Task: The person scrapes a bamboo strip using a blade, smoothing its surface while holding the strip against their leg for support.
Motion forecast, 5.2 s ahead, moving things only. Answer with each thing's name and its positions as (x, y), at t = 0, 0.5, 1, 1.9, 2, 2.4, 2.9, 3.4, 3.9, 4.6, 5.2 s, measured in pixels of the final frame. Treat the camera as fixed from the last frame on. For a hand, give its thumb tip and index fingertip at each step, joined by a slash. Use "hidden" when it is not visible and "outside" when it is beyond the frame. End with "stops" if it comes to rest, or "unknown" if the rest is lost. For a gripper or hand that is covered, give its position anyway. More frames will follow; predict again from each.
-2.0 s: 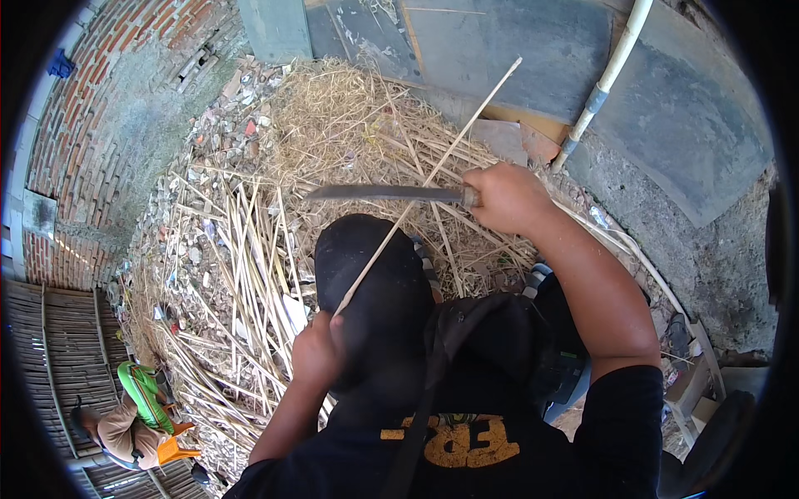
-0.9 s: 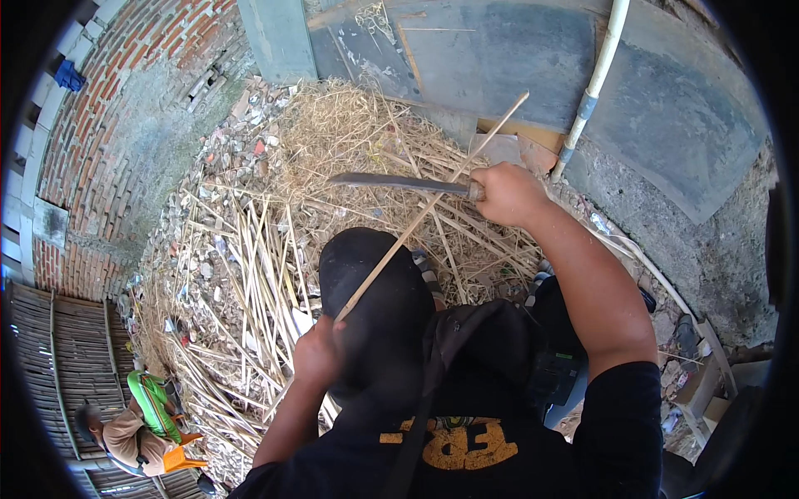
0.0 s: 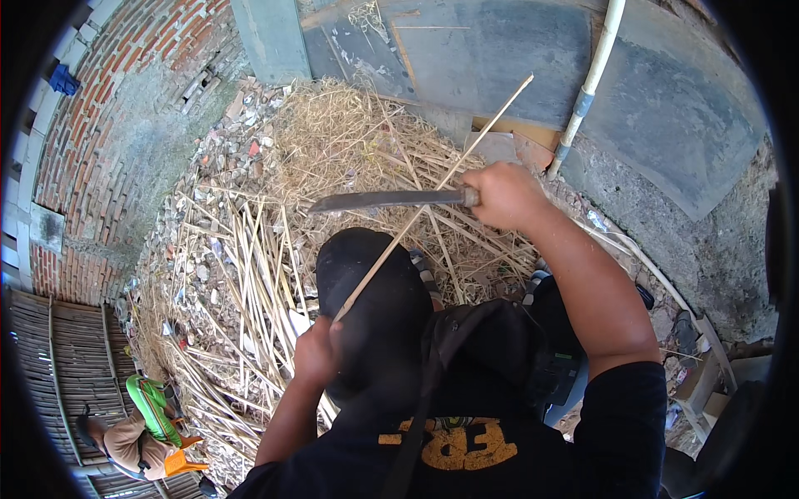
machete with wooden handle: (402, 197) (446, 141) (432, 154) (430, 151) (410, 174) (420, 164) (420, 199) (451, 148) (447, 163) (470, 135) (474, 130)
long thin bamboo strip: (429, 197) (433, 198) (424, 188) (420, 187) (422, 188) (425, 188) (430, 210) (428, 217) (422, 223) (416, 234) (409, 237)
left hand: (338, 324)/(330, 328) (341, 321)/(332, 325) (337, 317)/(330, 326) (336, 317)/(329, 326) (335, 319)/(329, 328) (335, 319)/(327, 329) (332, 335)/(325, 345) (331, 339)/(324, 347) (316, 345)/(311, 353) (307, 350)/(302, 358) (298, 351)/(293, 360)
right hand: (483, 200)/(477, 191) (502, 189)/(495, 174) (498, 188)/(494, 181) (498, 184)/(495, 170) (483, 195)/(480, 179) (491, 183)/(487, 173) (499, 202)/(493, 191) (516, 185)/(512, 173) (516, 182)/(511, 170) (530, 175)/(528, 160) (538, 166)/(537, 153)

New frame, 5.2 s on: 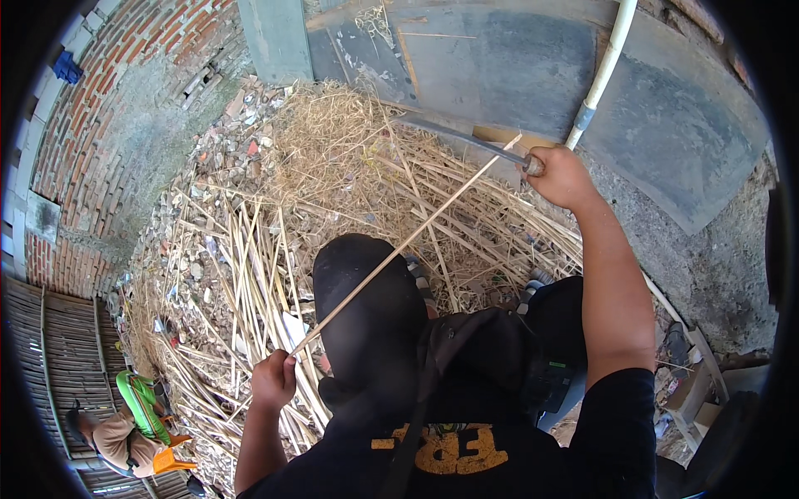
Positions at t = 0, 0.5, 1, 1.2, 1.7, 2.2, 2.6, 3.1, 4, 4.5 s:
machete with wooden handle: (472, 140) (502, 111) (474, 112) (428, 164) (404, 209) (427, 169) (427, 163) (456, 132) (413, 192) (425, 171)
long thin bamboo strip: (404, 245) (396, 231) (408, 203) (417, 205) (423, 210) (420, 213) (419, 209) (420, 204) (417, 211) (418, 214)
left hand: (292, 356)/(286, 365) (291, 354)/(287, 364) (319, 339)/(322, 346) (328, 338)/(329, 347) (326, 333)/(328, 346) (329, 331)/(330, 348) (329, 331)/(331, 346) (329, 327)/(329, 344) (331, 340)/(327, 354) (333, 340)/(324, 350)
right hand: (534, 177)/(533, 164) (543, 166)/(551, 156) (523, 166)/(531, 156) (496, 191)/(497, 176) (481, 215)/(478, 201) (494, 204)/(489, 187) (491, 201)/(486, 188) (509, 178)/(508, 163) (486, 211)/(482, 195) (489, 203)/(482, 184)

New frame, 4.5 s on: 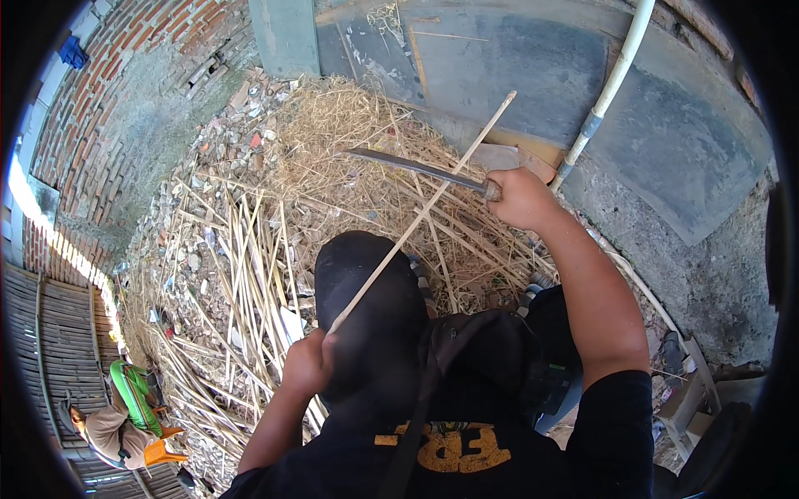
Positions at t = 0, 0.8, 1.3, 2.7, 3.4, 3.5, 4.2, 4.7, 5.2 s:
machete with wooden handle: (431, 171) (427, 170) (419, 189) (428, 179) (475, 133) (479, 124) (415, 202) (420, 192) (443, 163)
left hand: (332, 337)/(323, 347) (333, 335)/(324, 342) (334, 334)/(325, 343) (335, 336)/(323, 345) (326, 338)/(318, 354) (325, 339)/(319, 355) (330, 327)/(323, 330) stops
right hand: (494, 205)/(487, 186) (494, 199)/(497, 186) (497, 204)/(494, 190) (501, 199)/(499, 182) (522, 183)/(523, 174) (527, 178)/(529, 169) (494, 213)/(488, 198) (487, 207)/(488, 192) (496, 202)/(498, 190)

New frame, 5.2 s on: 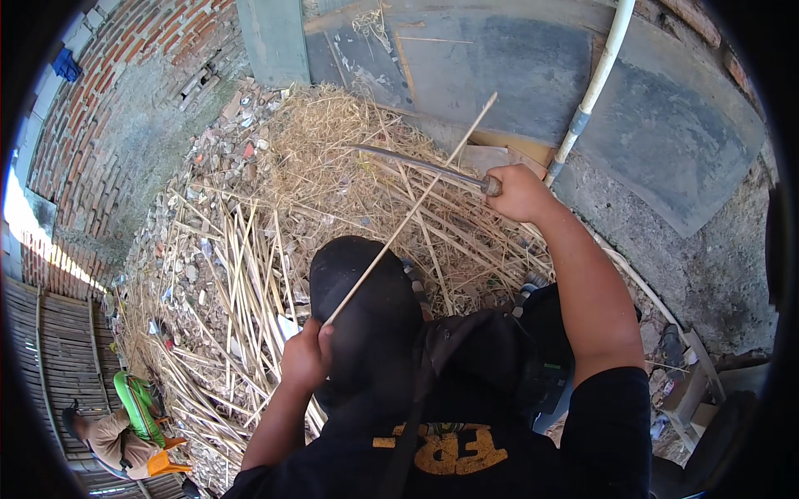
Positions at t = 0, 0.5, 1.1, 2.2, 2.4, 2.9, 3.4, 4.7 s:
machete with wooden handle: (432, 167) (439, 158) (416, 189) (468, 136) (454, 152) (449, 180) (465, 150) (471, 138)
long thin bamboo strip: (413, 210) (414, 210) (417, 208) (422, 212) (422, 217) (411, 242) stops
left hand: (328, 329)/(319, 332) (329, 329)/(318, 332) (328, 332)/(317, 331) (326, 330)/(315, 326) (325, 331)/(314, 327) (307, 345)/(298, 349) (301, 349)/(294, 358) (305, 349)/(297, 358)
right hand: (485, 203)/(487, 191) (495, 193)/(496, 181) (497, 198)/(495, 184) (514, 178)/(515, 170) (509, 182)/(515, 172) (512, 193)/(510, 178) (517, 188)/(518, 175) (515, 185)/(517, 176)

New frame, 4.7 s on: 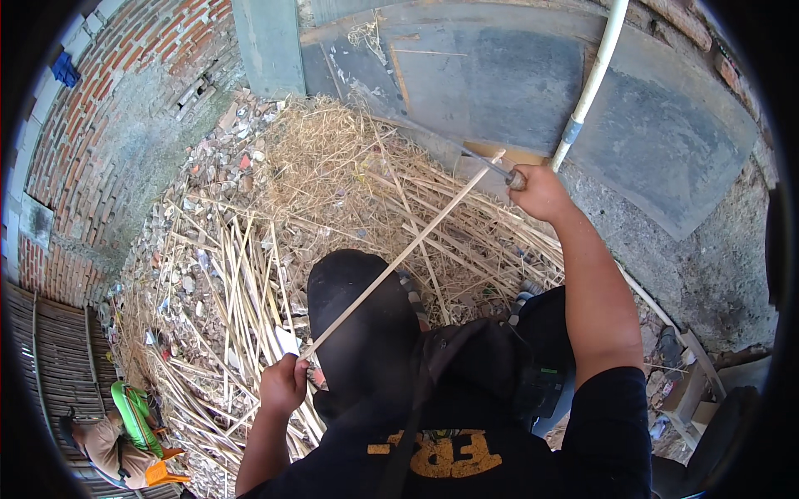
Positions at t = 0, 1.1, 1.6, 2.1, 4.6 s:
machete with wooden handle: (464, 150) (418, 215) (406, 229) (400, 240) (419, 203)
long thin bamboo strip: (403, 254) (419, 231) (421, 227) (421, 234) (411, 264)
left hand: (304, 360)/(296, 369) (331, 343)/(320, 356) (333, 339)/(322, 353) (334, 339)/(322, 353) outside/(118, 487)
right hand: (508, 195)/(511, 187) (489, 225)/(486, 212) (474, 236)/(471, 222) (472, 240)/(469, 227) (464, 236)/(463, 213)

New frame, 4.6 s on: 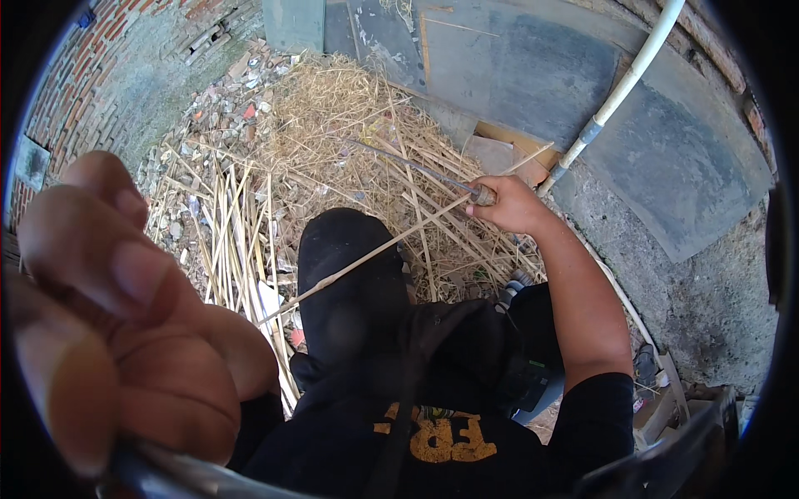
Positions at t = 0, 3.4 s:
long thin bamboo strip: (409, 232) (389, 242)

